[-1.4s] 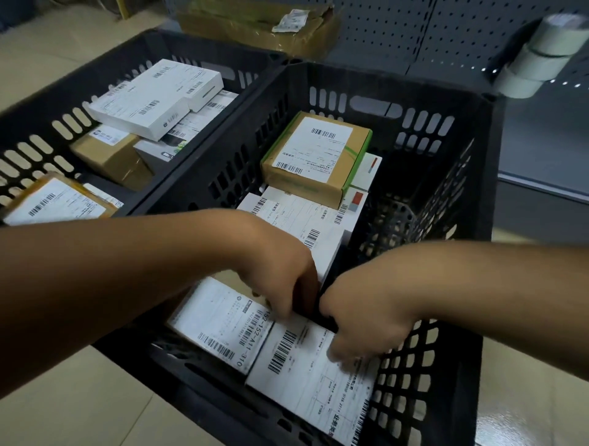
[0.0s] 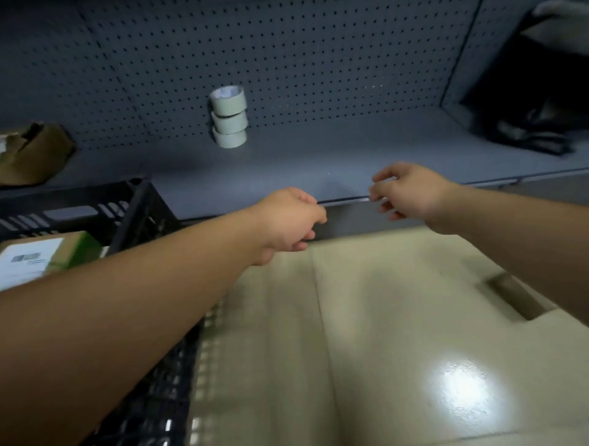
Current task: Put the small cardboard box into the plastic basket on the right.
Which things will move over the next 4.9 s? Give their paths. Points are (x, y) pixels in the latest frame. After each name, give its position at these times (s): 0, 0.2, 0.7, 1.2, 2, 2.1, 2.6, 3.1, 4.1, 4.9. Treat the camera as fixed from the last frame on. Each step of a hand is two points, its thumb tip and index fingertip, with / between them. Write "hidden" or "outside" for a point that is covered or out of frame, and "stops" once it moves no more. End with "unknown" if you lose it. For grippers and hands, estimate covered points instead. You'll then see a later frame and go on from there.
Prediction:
small brown cardboard box with white shipping label: (521, 295) (521, 295) (521, 295) (521, 295) (418, 262) (399, 252) (295, 181) (82, 162) outside outside
left hand: (321, 215)/(320, 208) (379, 220)/(379, 215) (470, 248)/(471, 247) (497, 266)/(494, 272) (405, 239)/(414, 248) (382, 229)/(393, 238) (218, 149)/(238, 170) outside outside outside
right hand: (373, 190)/(372, 184) (439, 203)/(438, 206) (538, 248)/(548, 259) (578, 256)/(579, 272) (471, 230)/(466, 248) (452, 216)/(446, 237) (332, 139)/(323, 168) (54, 116)/(71, 152) outside outside

